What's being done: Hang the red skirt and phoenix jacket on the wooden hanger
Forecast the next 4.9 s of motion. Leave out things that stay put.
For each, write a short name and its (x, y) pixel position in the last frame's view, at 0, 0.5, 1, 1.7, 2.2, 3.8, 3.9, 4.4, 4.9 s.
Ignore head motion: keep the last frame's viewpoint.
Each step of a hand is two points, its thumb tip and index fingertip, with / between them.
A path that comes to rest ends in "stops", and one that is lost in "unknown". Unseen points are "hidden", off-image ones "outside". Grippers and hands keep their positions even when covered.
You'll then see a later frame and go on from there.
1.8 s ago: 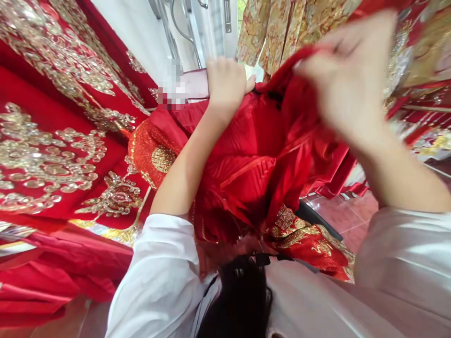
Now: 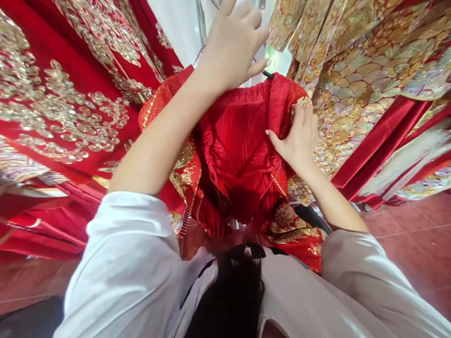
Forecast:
red pleated skirt: (236, 155) (247, 149) (250, 136) (230, 146) (235, 149) (223, 143) (225, 142) (232, 133) (234, 134)
wooden hanger: (233, 68) (231, 59) (228, 60) (221, 59) (226, 63) stops
left hand: (266, 67)/(258, 46) (262, 66)/(252, 70) (264, 65)/(252, 62) (265, 65)/(251, 68) (249, 55)/(266, 31) (167, 76)/(170, 82) (162, 77)/(167, 88) (194, 121)/(156, 92) (212, 178)/(211, 186)
right hand: (273, 129)/(287, 112) (295, 105)/(307, 103) (323, 63)/(317, 63) (289, 109)/(282, 123) (288, 96)/(290, 108) (285, 81)/(294, 97) (288, 82)/(305, 98) (302, 82)/(297, 103) (256, 170)/(262, 182)

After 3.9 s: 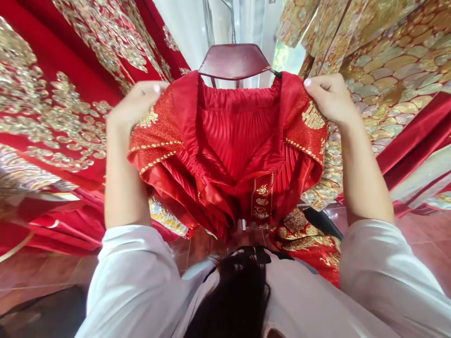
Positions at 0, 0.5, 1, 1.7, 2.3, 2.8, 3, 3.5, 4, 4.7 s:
red pleated skirt: (233, 150) (243, 144) (244, 142) (242, 138) (247, 139) (246, 140) (247, 141) (245, 140) stops
left hand: (168, 83)/(173, 92) (200, 126)/(162, 98) (220, 185)/(218, 193) (243, 191)/(239, 190) (240, 213)/(242, 214) (240, 213)/(242, 215) (239, 215)/(241, 219) (240, 202)/(235, 195) (243, 191)/(244, 193) (237, 194)/(242, 194)
right hand: (302, 81)/(323, 97) (320, 80)/(313, 103) (266, 177)/(272, 190) (252, 186)/(261, 195) (241, 212)/(243, 213) (239, 211)/(240, 216) (237, 206)/(238, 218) (240, 190)/(240, 200) (240, 174)/(240, 185) (239, 213)/(240, 221)

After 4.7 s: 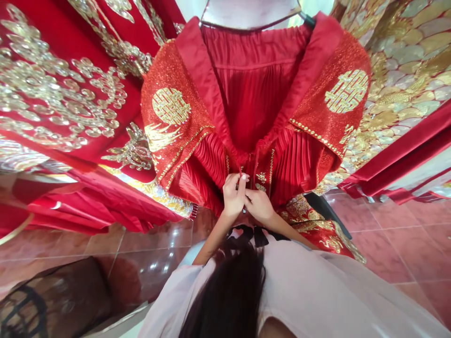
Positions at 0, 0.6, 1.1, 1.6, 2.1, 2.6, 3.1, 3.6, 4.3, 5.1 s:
red pleated skirt: (250, 117) (251, 121) (251, 121) (251, 118) (251, 116) (252, 115) (250, 131) (250, 130) (248, 136) (250, 139)
left hand: (242, 178)/(246, 179) (243, 185)/(249, 188) (238, 182)/(241, 180) (240, 169)/(234, 160) (230, 170)/(229, 174) (211, 177)/(200, 172) (213, 146)/(209, 155) (248, 128)/(234, 124) (247, 122)/(245, 125) (205, 106)/(206, 107)
right hand: (242, 198)/(243, 205) (248, 176)/(247, 182) (247, 181)/(247, 182) (247, 181)/(248, 184) (243, 181)/(242, 182) (252, 181)/(251, 182) (286, 151)/(280, 152) (281, 122)/(277, 114) (265, 105)/(263, 108) (281, 121)/(281, 122)

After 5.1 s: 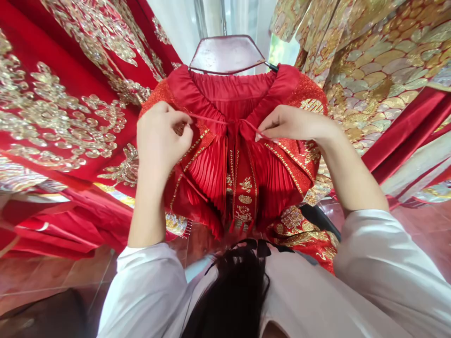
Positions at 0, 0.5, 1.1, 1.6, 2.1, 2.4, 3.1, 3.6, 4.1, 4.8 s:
red pleated skirt: (236, 155) (237, 153) (238, 157) (237, 154) (237, 155) (237, 153) (240, 148) (242, 153) (238, 141) (238, 141)
red and gold phoenix jacket: (303, 235) (303, 235) (303, 235) (303, 235) (303, 235) (303, 235) (303, 235) (303, 235) (303, 235) (311, 242)
left hand: (194, 129)/(195, 129) (232, 117)/(225, 125) (228, 129)/(226, 137) (216, 125)/(208, 138) (218, 124)/(207, 132) (205, 119)/(200, 126) (163, 60)/(149, 95) (168, 52)/(154, 81) unknown
right hand: (262, 138)/(262, 139) (230, 116)/(224, 118) (232, 122)/(229, 128) (252, 114)/(248, 120) (253, 118)/(257, 124) (267, 114)/(272, 117) (295, 59)/(312, 82) (291, 63)/(309, 85) (304, 169)/(304, 174) (293, 214)/(301, 207)

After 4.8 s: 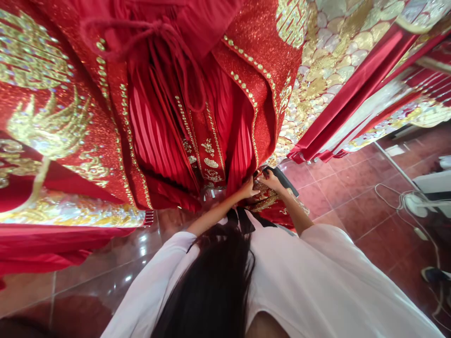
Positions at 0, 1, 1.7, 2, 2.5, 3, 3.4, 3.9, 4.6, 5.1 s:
red and gold phoenix jacket: (275, 202) (216, 212) hidden hidden hidden (100, 132) (122, 117) (73, 159) (68, 129) (60, 127)
left hand: (259, 192)/(258, 181) (176, 211)/(154, 231) (84, 259)/(91, 242) unknown
right hand: (259, 179)/(265, 171) (247, 169)/(256, 166) (116, 198)/(130, 170) unknown

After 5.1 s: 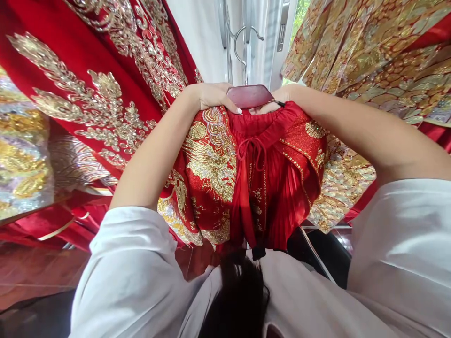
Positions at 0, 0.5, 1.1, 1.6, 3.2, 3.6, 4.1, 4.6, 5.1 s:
red and gold phoenix jacket: (206, 169) (212, 175) (214, 174) (210, 159) (244, 155) (247, 159) (250, 155) stops
left hand: (241, 118)/(246, 110) (275, 75)/(265, 72) (282, 85)/(281, 80) (284, 90)/(289, 81) (259, 178)/(268, 149) (229, 97)/(226, 113) (209, 128)/(214, 129) (244, 179)/(231, 164) (250, 208)/(253, 196)
right hand: (255, 64)/(259, 86) (271, 78)/(270, 74) (284, 89)/(287, 88) (310, 92)/(310, 96) (268, 177)/(266, 163) (272, 90)/(284, 101) (308, 120)/(300, 122) (259, 174)/(275, 158) (252, 193)/(252, 169)

